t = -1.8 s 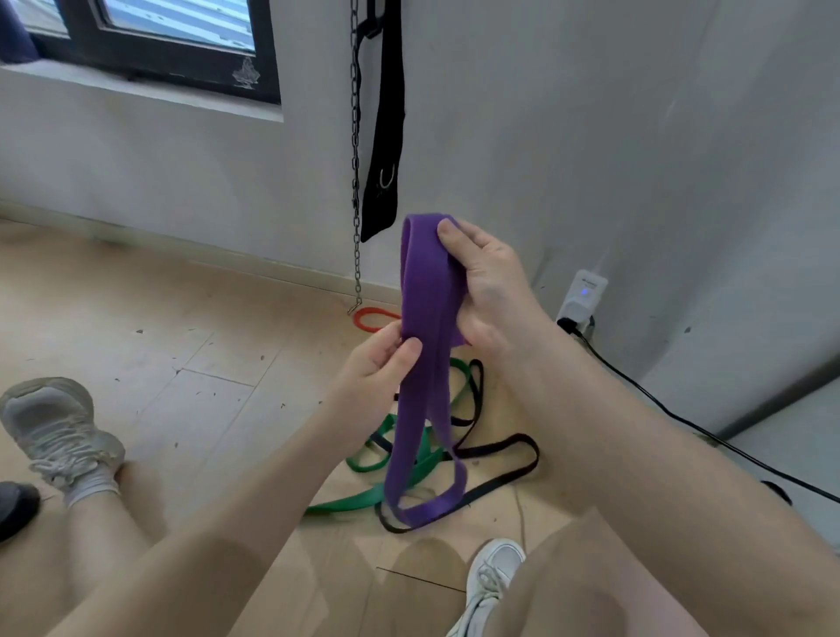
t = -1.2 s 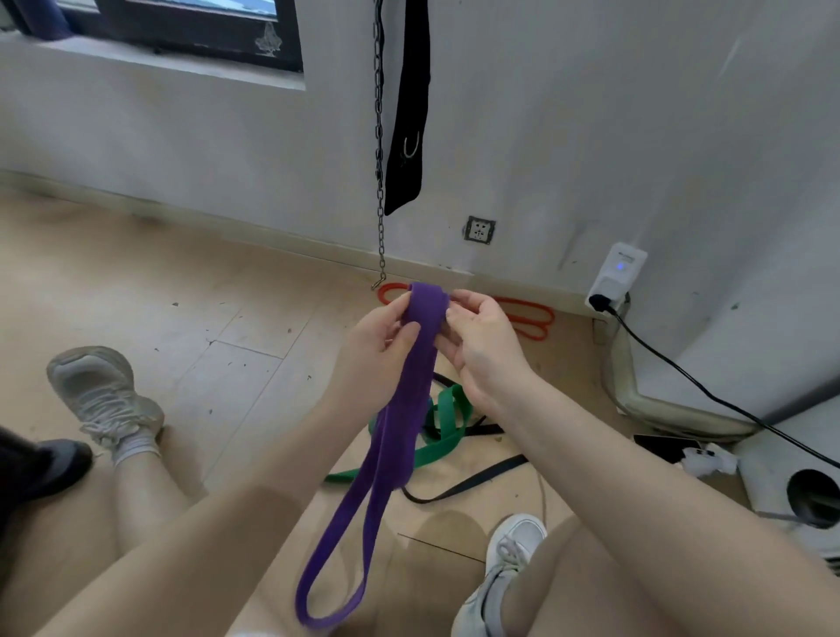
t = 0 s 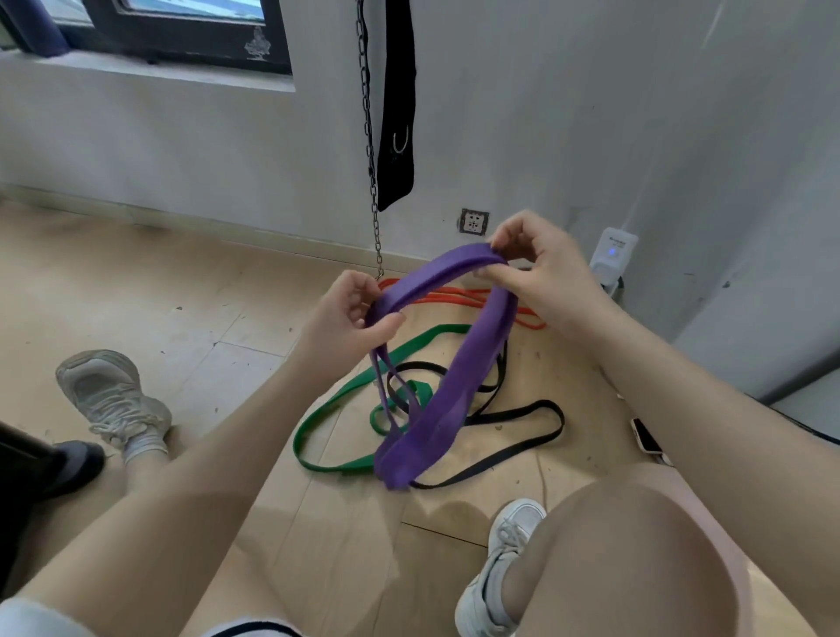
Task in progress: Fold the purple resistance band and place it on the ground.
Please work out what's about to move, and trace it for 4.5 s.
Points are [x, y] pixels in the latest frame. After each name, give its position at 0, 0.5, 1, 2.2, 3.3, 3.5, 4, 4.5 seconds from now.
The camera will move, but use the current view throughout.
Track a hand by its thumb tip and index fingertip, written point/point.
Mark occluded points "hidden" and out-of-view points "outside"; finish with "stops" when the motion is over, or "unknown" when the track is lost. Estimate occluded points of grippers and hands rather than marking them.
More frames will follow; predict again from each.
purple resistance band: [466, 355] [449, 269] [448, 322] [451, 364] [465, 295] [488, 321] [470, 331] [469, 333]
left hand: [399, 318]/[383, 294] [447, 271]/[443, 257] [454, 279]/[449, 269] [456, 273]/[449, 227] [453, 290]/[453, 274] [428, 296]/[427, 289] [401, 314]/[401, 313] [400, 316]/[402, 309]
right hand: [469, 267]/[489, 250] [453, 279]/[459, 254] [461, 271]/[469, 250] [445, 310]/[450, 258] [474, 300]/[476, 288] [443, 317]/[451, 299] [473, 358]/[476, 343] [474, 336]/[477, 329]

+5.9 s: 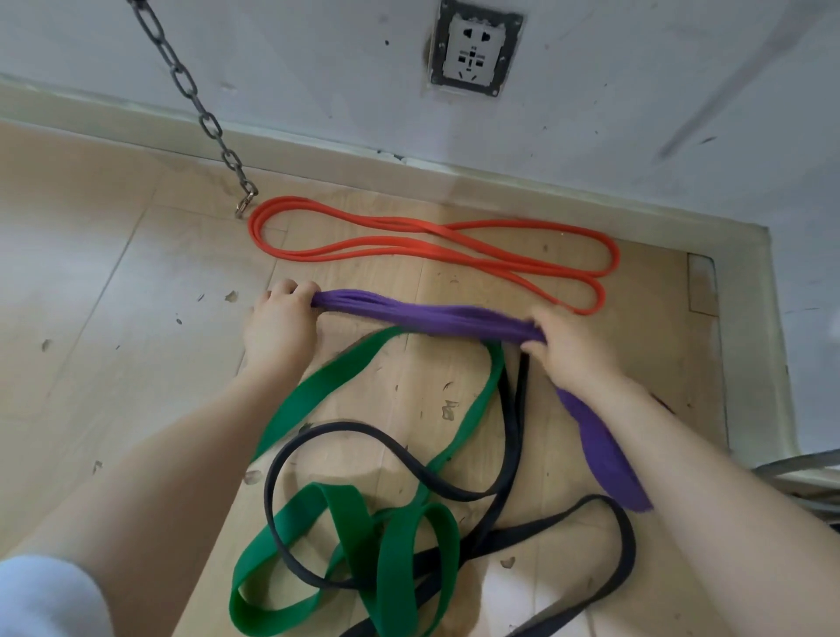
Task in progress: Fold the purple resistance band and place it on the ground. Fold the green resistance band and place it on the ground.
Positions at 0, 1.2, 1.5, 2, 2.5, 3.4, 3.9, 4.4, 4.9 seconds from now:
purple resistance band: [459, 322] [428, 300] [425, 302] [418, 302] [418, 298] [434, 298] [445, 321] stops
green resistance band: [367, 519] [367, 519] [367, 519] [367, 519] [367, 519] [367, 519] [389, 527] [394, 506] hidden
left hand: [313, 298]/[316, 290] [483, 322]/[501, 283] [480, 321]/[497, 292] [477, 337]/[485, 324] [489, 302]/[490, 296] [475, 369]/[502, 361] [440, 350]/[461, 314] [436, 392]/[448, 368] unknown
right hand: [522, 339]/[520, 329] [546, 369]/[559, 338] [557, 364]/[563, 309] [572, 364]/[578, 346] [551, 359]/[546, 333] [547, 329]/[546, 317] [494, 389]/[502, 362] [510, 438]/[549, 389] unknown

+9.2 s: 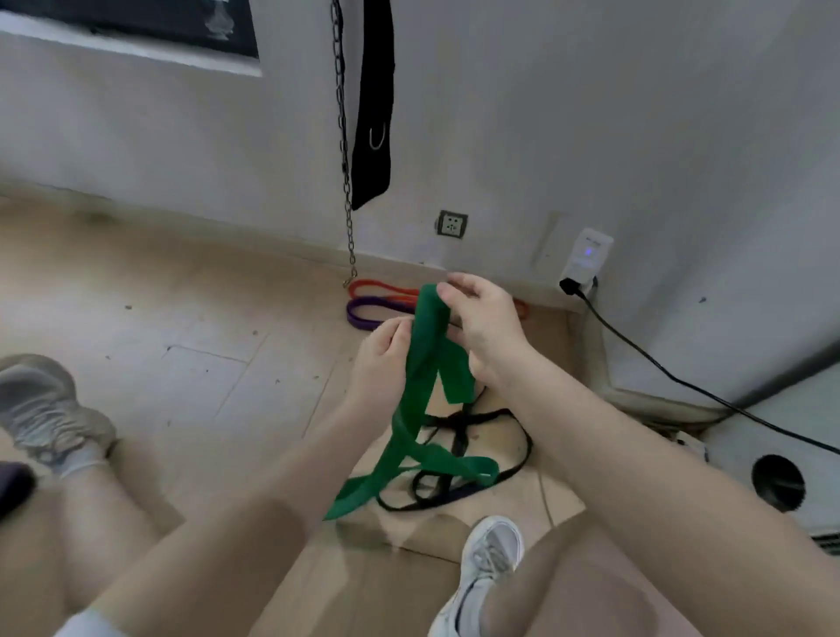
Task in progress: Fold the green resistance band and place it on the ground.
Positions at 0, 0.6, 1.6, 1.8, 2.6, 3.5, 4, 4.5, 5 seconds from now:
green resistance band: [417, 401] [397, 401] [398, 315] [405, 317] [410, 351] [411, 404] [386, 369] [423, 393] [399, 413]
left hand: [408, 319]/[433, 325] [402, 353]/[409, 342] [384, 216]/[408, 211] [404, 237]/[408, 217] [368, 227]/[363, 226] [434, 324]/[427, 298] [402, 292]/[405, 269] [353, 310]/[367, 303] [396, 401]/[398, 386]
right hand: [440, 286]/[442, 277] [427, 268]/[437, 247] [414, 194]/[412, 192] [427, 200]/[420, 198] [418, 275]/[405, 237] [433, 376]/[424, 338] [443, 333]/[424, 284] [412, 368]/[416, 351] [369, 354]/[369, 352]

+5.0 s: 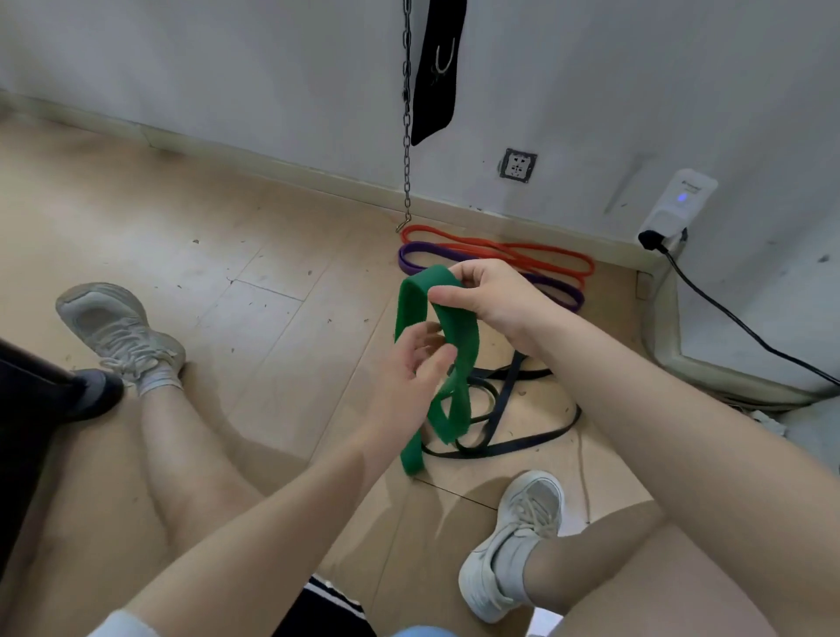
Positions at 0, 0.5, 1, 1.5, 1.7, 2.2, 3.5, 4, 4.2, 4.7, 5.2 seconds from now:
green resistance band: [453, 355] [452, 348] [446, 346] [436, 317] [454, 324] [474, 321] [424, 359] [428, 363] [418, 362] [406, 286] [462, 423]
left hand: [451, 342]/[453, 327] [449, 347]/[455, 333] [430, 290]/[422, 289] [413, 267]/[402, 253] [390, 303]/[374, 294] [400, 290]/[393, 276] [403, 327]/[393, 298] [436, 285]/[443, 242] [368, 283]/[375, 246] [429, 313]/[413, 236] [463, 364]/[471, 320]
right hand: [426, 290]/[425, 288] [454, 262]/[441, 260] [445, 419]/[453, 390] [489, 370]/[494, 368] [567, 339]/[574, 332] [557, 374]/[577, 351] [463, 331]/[458, 319] [418, 372]/[426, 339] [457, 324]/[468, 295] [383, 284]/[375, 205] [478, 403]/[449, 335]

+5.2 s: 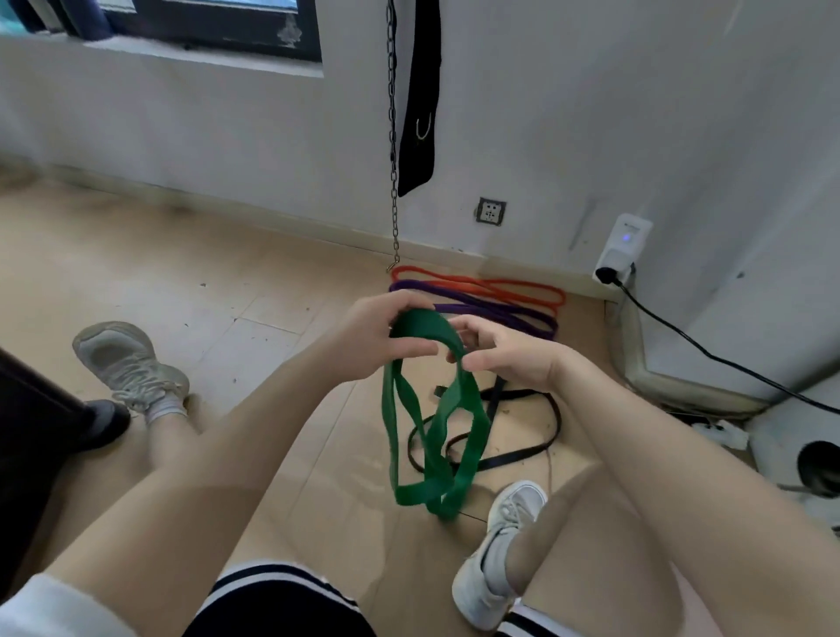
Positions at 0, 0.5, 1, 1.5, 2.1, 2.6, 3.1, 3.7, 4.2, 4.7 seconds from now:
green resistance band: [440, 394] [434, 353] [403, 339] [436, 342] [470, 342] [487, 339] [527, 361] [520, 314] [458, 342] [462, 344]
left hand: [438, 345]/[443, 312] [421, 281]/[427, 253] [430, 279]/[424, 250] [447, 296]/[431, 238] [459, 276]/[467, 258] [413, 323]/[420, 288] [500, 352]/[501, 312] [461, 292]/[470, 274] [393, 329]/[397, 324] [448, 344]/[460, 325]
right hand: [449, 370]/[429, 331] [432, 245]/[437, 213] [426, 257]/[433, 232] [444, 271]/[456, 248] [458, 306]/[474, 262] [483, 349]/[486, 345] [506, 341]/[506, 327] [489, 294]/[490, 278] [422, 346]/[420, 326] [471, 367]/[472, 335]

